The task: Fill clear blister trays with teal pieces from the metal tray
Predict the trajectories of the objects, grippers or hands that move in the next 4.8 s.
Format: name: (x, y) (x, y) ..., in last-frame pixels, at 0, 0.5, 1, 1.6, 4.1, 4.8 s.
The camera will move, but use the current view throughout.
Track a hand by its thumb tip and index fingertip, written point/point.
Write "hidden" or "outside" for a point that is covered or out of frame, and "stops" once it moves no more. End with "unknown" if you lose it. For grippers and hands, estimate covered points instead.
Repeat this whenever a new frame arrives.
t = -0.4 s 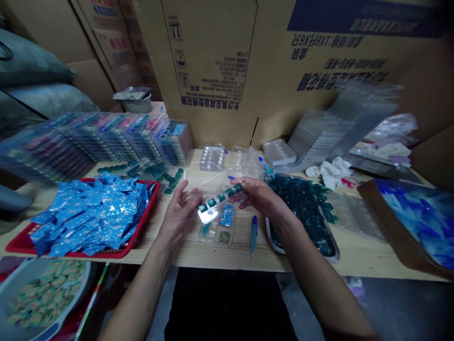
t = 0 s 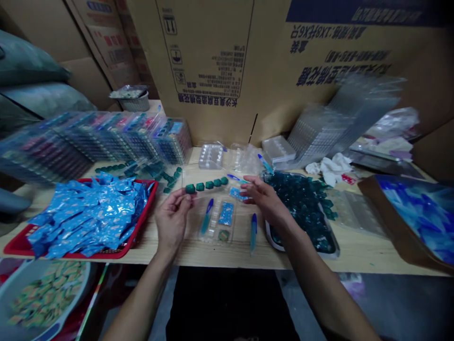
clear blister lid with a row of teal pieces: (206, 186) (216, 218) (215, 217) (211, 213) (177, 210) (177, 210)
clear blister tray with blue pen and blue packet: (218, 221) (221, 221) (222, 223) (219, 219) (183, 212) (183, 212)
clear blister tray with blue pen and blue packet: (236, 189) (236, 189) (236, 189) (236, 189) (236, 189) (227, 203)
left hand: (192, 197)/(189, 189) (198, 249)/(213, 235) (236, 245)/(220, 212) (229, 239)/(220, 212) (152, 152)/(141, 155) (223, 210)/(214, 201)
right hand: (243, 187)/(242, 180) (239, 212)/(236, 204) (236, 210)/(231, 198) (249, 220)/(236, 217) (225, 194)/(224, 180) (233, 182)/(226, 175)

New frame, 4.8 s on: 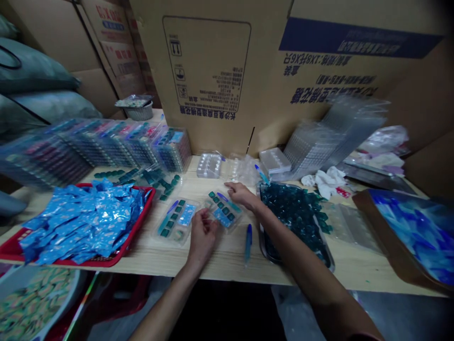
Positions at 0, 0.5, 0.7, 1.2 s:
clear blister lid with a row of teal pieces: (221, 206) (218, 207) (219, 207) (218, 192)
right hand: (230, 191)/(224, 185) (229, 193)/(224, 186) (229, 197)/(223, 188) (241, 192)/(239, 178)

